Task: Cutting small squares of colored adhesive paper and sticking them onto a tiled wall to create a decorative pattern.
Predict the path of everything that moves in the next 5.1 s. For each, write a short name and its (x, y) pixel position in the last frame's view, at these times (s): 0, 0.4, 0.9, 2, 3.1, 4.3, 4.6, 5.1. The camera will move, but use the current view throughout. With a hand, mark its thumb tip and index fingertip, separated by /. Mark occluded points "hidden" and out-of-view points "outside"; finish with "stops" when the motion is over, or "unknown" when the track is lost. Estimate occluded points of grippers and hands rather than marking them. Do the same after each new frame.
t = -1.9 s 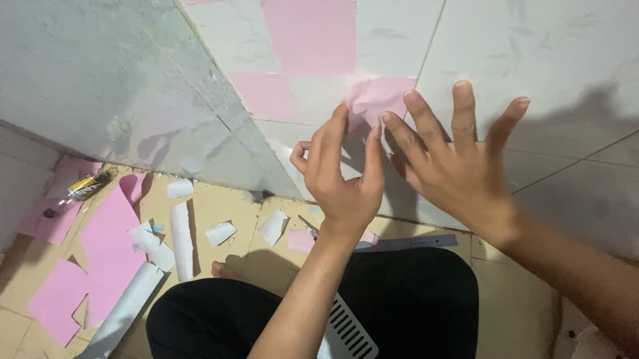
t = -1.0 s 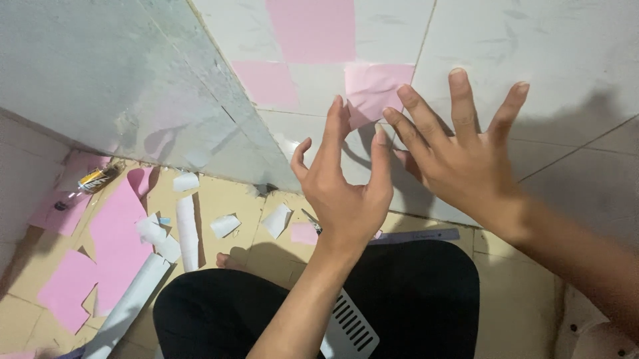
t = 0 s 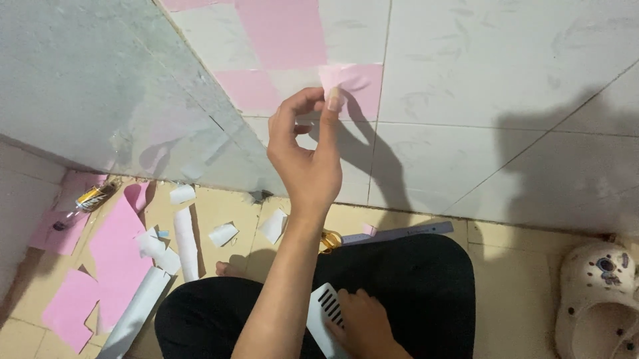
white slotted plastic scraper: (326, 319) (384, 260) (441, 84) (424, 77) (411, 88) (379, 90) (378, 83) (380, 80)
pink adhesive paper square: (353, 91) (356, 92) (359, 92) (361, 90) (352, 94) (340, 97) (339, 95) (328, 97)
left hand: (336, 104)/(326, 92) (336, 107)/(330, 104) (343, 111)/(339, 108) (346, 119)/(345, 115) (336, 113)/(333, 107) (333, 104)/(331, 97) (332, 106)/(329, 96) (276, 162)/(272, 157)
right hand: (327, 324)/(339, 309) (389, 268)/(388, 267) (431, 107)/(447, 99) (423, 103)/(436, 101) (421, 107)/(433, 119) (404, 111)/(410, 117) stops

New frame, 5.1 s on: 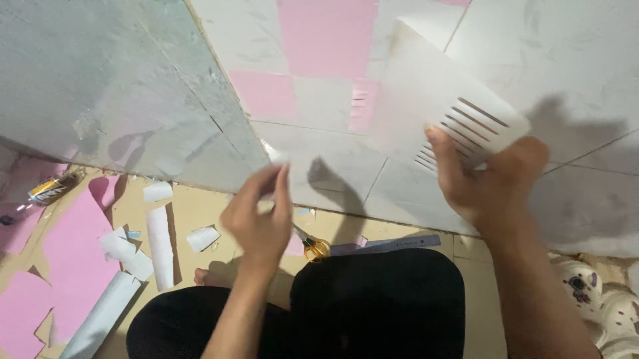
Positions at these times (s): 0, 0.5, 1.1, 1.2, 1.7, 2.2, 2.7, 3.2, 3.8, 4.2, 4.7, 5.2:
white slotted plastic scraper: (445, 103) (442, 107) (424, 106) (435, 106) (420, 107) (425, 111) (435, 122) (403, 132) (411, 140) (475, 113) (450, 86) (439, 92)
left hand: (281, 171)/(277, 167) (237, 286)/(232, 282) (236, 285)/(231, 283) (236, 287)/(231, 283) (236, 288)/(230, 284) (235, 285)/(230, 280) (239, 285)/(233, 283) stops
right hand: (436, 126)/(445, 136) (434, 129)/(444, 148) (423, 128)/(442, 131) (431, 127)/(444, 131) (416, 129)/(425, 149) (419, 133)/(431, 145) (425, 144)/(432, 152) (400, 151)/(389, 160) (412, 160)/(402, 167) (466, 138)/(462, 154) (498, 100)/(503, 102) (483, 83)/(489, 82)

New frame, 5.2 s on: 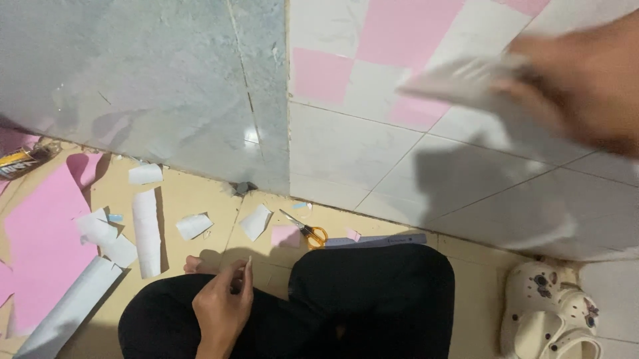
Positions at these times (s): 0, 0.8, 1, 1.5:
white slotted plastic scraper: (464, 84) (433, 126) (484, 99) (394, 265)
left hand: (246, 268)/(239, 266) (246, 267)/(242, 268) (250, 268)/(244, 265) (273, 272)/(266, 268)
right hand: (507, 77)/(511, 77) (467, 127)/(472, 115) (510, 104)/(527, 103) (400, 259)/(398, 231)

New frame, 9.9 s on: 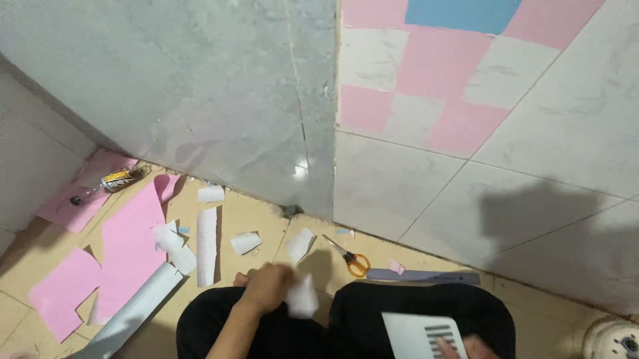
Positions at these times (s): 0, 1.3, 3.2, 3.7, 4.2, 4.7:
white slotted plastic scraper: (421, 337) (412, 239) hidden hidden (345, 298) (347, 298)
pink adhesive paper square: (364, 108) (364, 108) (360, 114) (363, 117) (360, 121) (355, 126)
pink paper square with white backing: (302, 297) (307, 296) (316, 272) stops
left hand: (292, 280)/(288, 287) (308, 287)/(307, 284) (373, 82)/(374, 91) (379, 86)/(375, 83) (371, 88)/(374, 91) (365, 91)/(365, 97)
right hand: (446, 342)/(448, 355) (431, 227)/(440, 233) unknown

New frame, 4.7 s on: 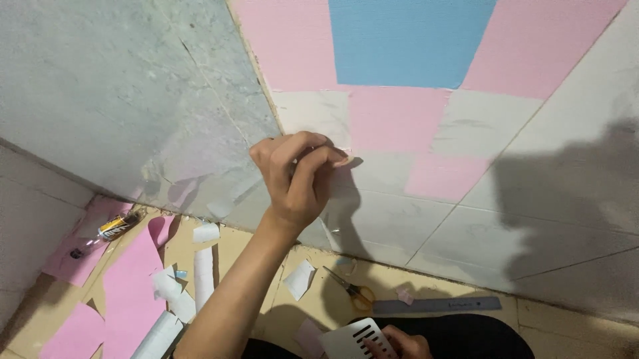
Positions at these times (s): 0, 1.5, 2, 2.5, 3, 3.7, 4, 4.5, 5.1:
white slotted plastic scraper: (356, 342) (359, 348) (360, 341) (362, 335) outside outside outside outside outside
pink adhesive paper square: (341, 166) (345, 168) (335, 180) (336, 186) (309, 335) outside outside outside outside
left hand: (338, 143)/(338, 153) (350, 172)/(337, 186) (322, 211)/(313, 218) (324, 227)/(311, 239) outside outside outside outside outside

